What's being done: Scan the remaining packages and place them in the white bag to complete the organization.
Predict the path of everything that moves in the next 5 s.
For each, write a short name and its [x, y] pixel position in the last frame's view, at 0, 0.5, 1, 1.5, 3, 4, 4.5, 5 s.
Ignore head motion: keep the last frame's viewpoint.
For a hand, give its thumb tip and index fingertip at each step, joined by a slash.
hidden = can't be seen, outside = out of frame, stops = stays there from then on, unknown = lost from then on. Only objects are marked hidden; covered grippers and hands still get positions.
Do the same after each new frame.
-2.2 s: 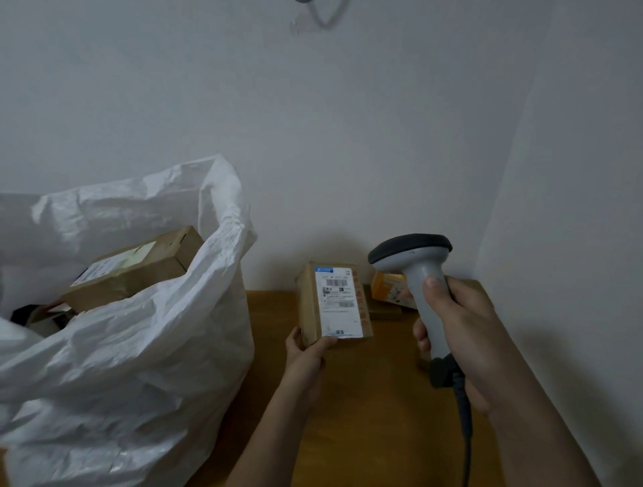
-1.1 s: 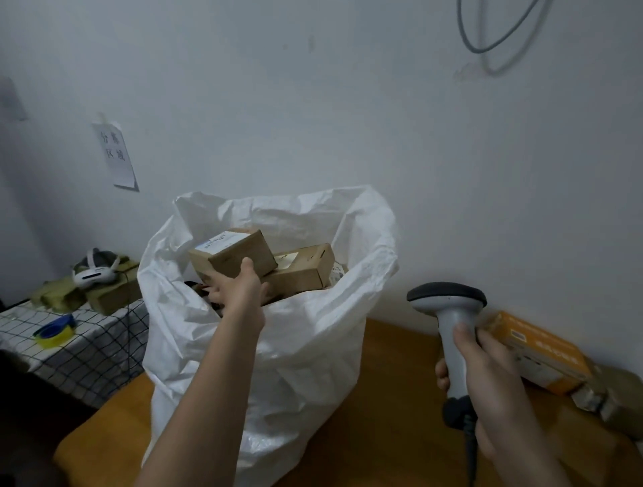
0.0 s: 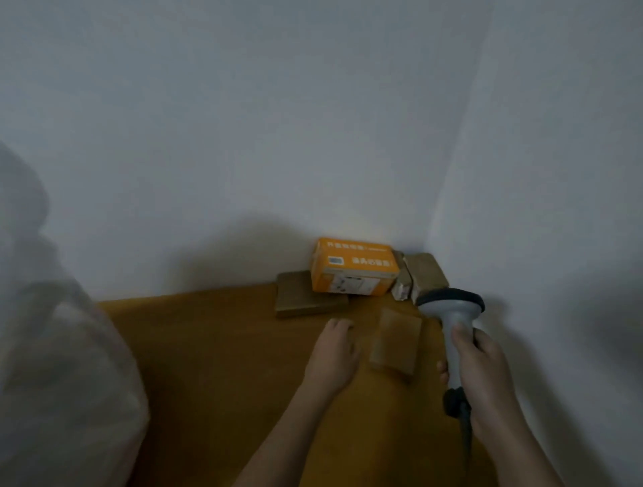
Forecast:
gray barcode scanner: [455, 334] [464, 331] [455, 337] [424, 362] [335, 479] outside outside outside
small flat box with orange tape: [397, 342] [400, 337] [374, 333] [355, 334] [239, 359] [247, 347] [230, 330] [242, 318]
left hand: [358, 334]/[352, 314] [422, 371]/[410, 338] [367, 333]/[377, 336] [352, 361]/[358, 344] [199, 431]/[163, 392] [189, 438]/[157, 392] [162, 424]/[128, 381] [183, 403]/[149, 361]
right hand: [453, 318]/[439, 337] [465, 319]/[454, 328] [450, 325]/[442, 330] [377, 378]/[414, 350] [334, 450]/[298, 461] outside outside outside

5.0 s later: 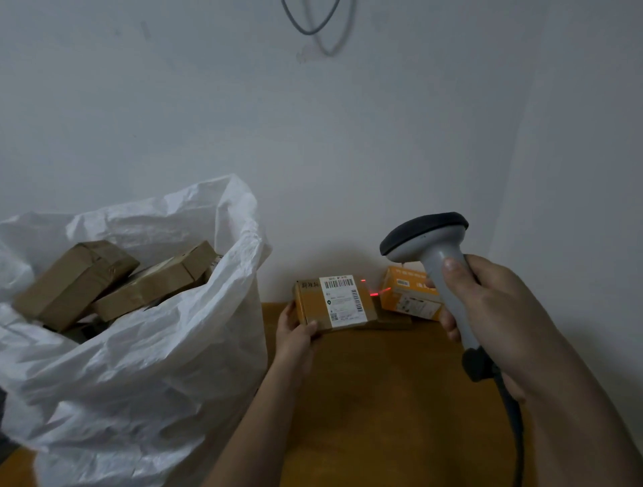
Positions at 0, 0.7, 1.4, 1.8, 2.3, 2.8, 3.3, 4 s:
gray barcode scanner: [444, 273] [402, 269] [401, 281] [477, 289] [478, 302] [476, 309] [489, 315] [475, 340]
small flat box with orange tape: [336, 303] [292, 228] [167, 250] stops
orange printed box: [412, 292] [412, 292] [412, 292] [412, 292] [419, 290] [417, 307] [397, 362] [394, 310]
left hand: [316, 324]/[294, 303] [244, 260]/[224, 234] [266, 254]/[271, 246] [370, 291]/[370, 286] [404, 295]/[398, 266] [399, 316]/[394, 286] [392, 369]/[370, 339] [408, 327]/[387, 331]
right hand: [444, 255]/[424, 280] [400, 254]/[385, 273] [401, 266]/[386, 281] [478, 277]/[463, 288] [479, 294]/[468, 304] [477, 304]/[466, 309] [489, 306]/[476, 313] [442, 322]/[462, 342]

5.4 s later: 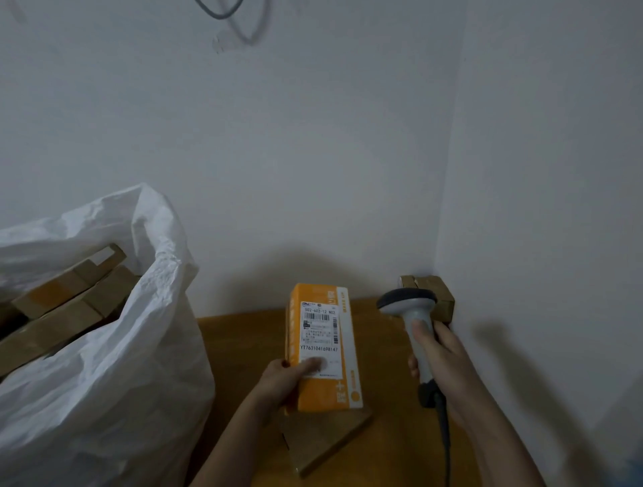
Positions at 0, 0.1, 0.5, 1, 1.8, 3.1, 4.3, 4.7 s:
gray barcode scanner: [416, 329] [411, 327] [402, 318] [400, 317] [363, 287] [196, 269] [213, 236] [225, 237]
orange printed box: [323, 347] [321, 346] [319, 341] [313, 337] [295, 319] [69, 282] [113, 315] [119, 314]
large white woven bag: [100, 356] [100, 356] [100, 356] [100, 356] [100, 356] outside [3, 411] [21, 415]
left hand: [328, 364]/[312, 365] [326, 358]/[308, 363] [321, 355]/[308, 361] [316, 349]/[303, 356] [297, 332]/[284, 340] [63, 301]/[6, 254] [53, 334]/[52, 318] [70, 353]/[57, 355]
right hand: [409, 320]/[400, 330] [408, 316]/[395, 326] [403, 306]/[385, 319] [402, 305]/[382, 319] [365, 273]/[349, 291] [167, 276]/[181, 263] [178, 251]/[202, 233] [191, 250]/[213, 235]

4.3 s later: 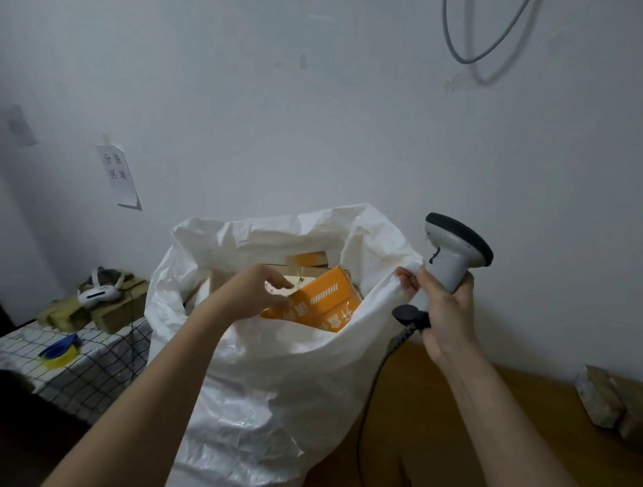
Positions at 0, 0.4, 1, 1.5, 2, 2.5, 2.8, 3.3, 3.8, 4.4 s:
gray barcode scanner: [447, 263] [459, 267] [546, 327] [615, 402] [615, 424] [603, 418] [614, 407] outside outside outside
flat brown mailer box: [442, 470] [442, 470] [442, 470] outside outside [514, 400] [519, 389] [506, 388] [545, 407] [468, 342]
large white woven bag: [276, 351] [286, 364] [250, 332] stops
left hand: [296, 303]/[295, 290] [317, 325]/[312, 323] [477, 334]/[485, 318] outside/[481, 428] outside/[473, 447] [526, 368]/[532, 389] [540, 379]/[525, 379] [516, 398]/[444, 337] [494, 410]/[493, 376] [476, 376]/[473, 378]
right hand: [413, 268]/[433, 257] [424, 271]/[445, 262] [515, 329]/[532, 319] [586, 402]/[604, 390] [589, 425]/[604, 420] [573, 410]/[597, 409] [577, 404]/[616, 393] [612, 404]/outside [633, 390]/outside outside

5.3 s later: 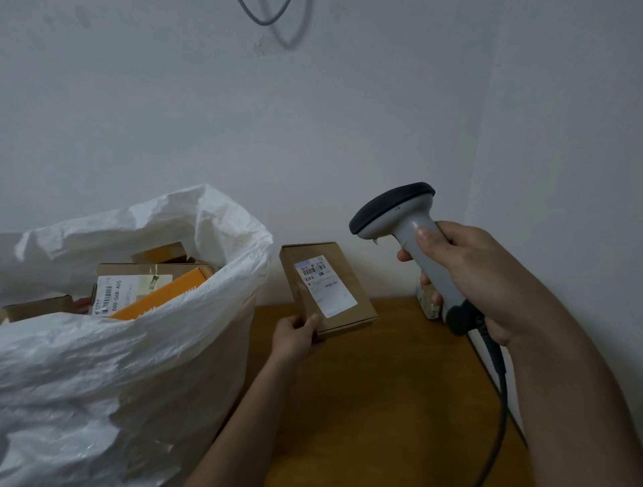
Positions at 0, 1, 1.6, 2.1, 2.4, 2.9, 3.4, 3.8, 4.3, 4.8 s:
gray barcode scanner: [416, 239] [410, 226] [347, 243] [436, 256] [481, 265] [475, 282] [472, 295] [469, 289] [457, 271] [444, 275]
flat brown mailer box: [328, 288] [341, 244] [146, 262] [177, 261] stops
small taped parcel with white label: [429, 299] [429, 299] [429, 299] [429, 299] [429, 299] [429, 299] [423, 293] [400, 322] [405, 295] [397, 281]
left hand: [316, 316]/[316, 319] [316, 280]/[318, 278] [197, 237]/[164, 243] [330, 265]/[336, 260] [390, 286]/[394, 281] [424, 309]/[438, 291] [423, 307]/[435, 297] [416, 317]/[411, 313] [400, 280]/[397, 290] [387, 278]/[385, 277]
right hand: [417, 227]/[399, 243] [413, 210]/[394, 232] [349, 230]/[335, 241] [433, 241]/[420, 261] [482, 253]/[470, 265] [474, 276]/[466, 284] [472, 290]/[465, 298] [469, 284]/[461, 290] [444, 267]/[447, 275] [418, 278]/[436, 273]

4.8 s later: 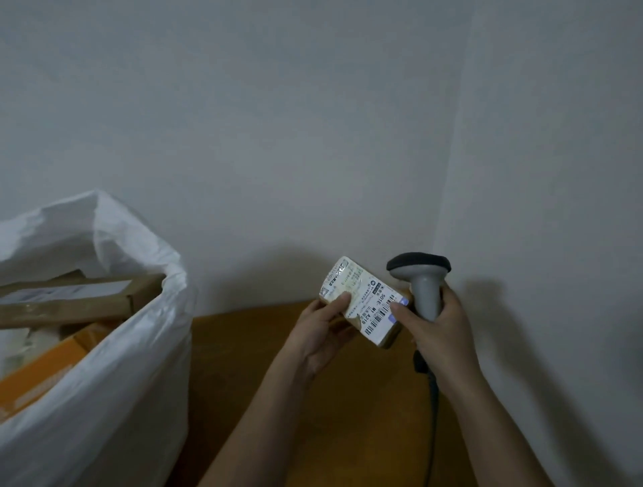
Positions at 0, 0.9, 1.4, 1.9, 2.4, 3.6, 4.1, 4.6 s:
gray barcode scanner: [424, 295] [389, 234] [377, 244] [380, 238] [349, 225] [151, 200] [305, 213] [459, 237]
small taped parcel with white label: [365, 301] [312, 284] [297, 288] [293, 281] [282, 260] [71, 235] [109, 270] [109, 270]
left hand: [352, 299]/[350, 294] [307, 318]/[294, 312] [302, 322]/[287, 318] [297, 320]/[284, 317] [278, 307]/[268, 305] outside [138, 251]/[126, 230] [376, 295]/[374, 284]
right hand: [390, 302]/[413, 291] [378, 224]/[380, 246] [382, 226]/[361, 247] [385, 216]/[361, 243] [352, 197]/[329, 237] [139, 165]/[138, 205] [309, 195]/[299, 224] [458, 232]/[451, 247]

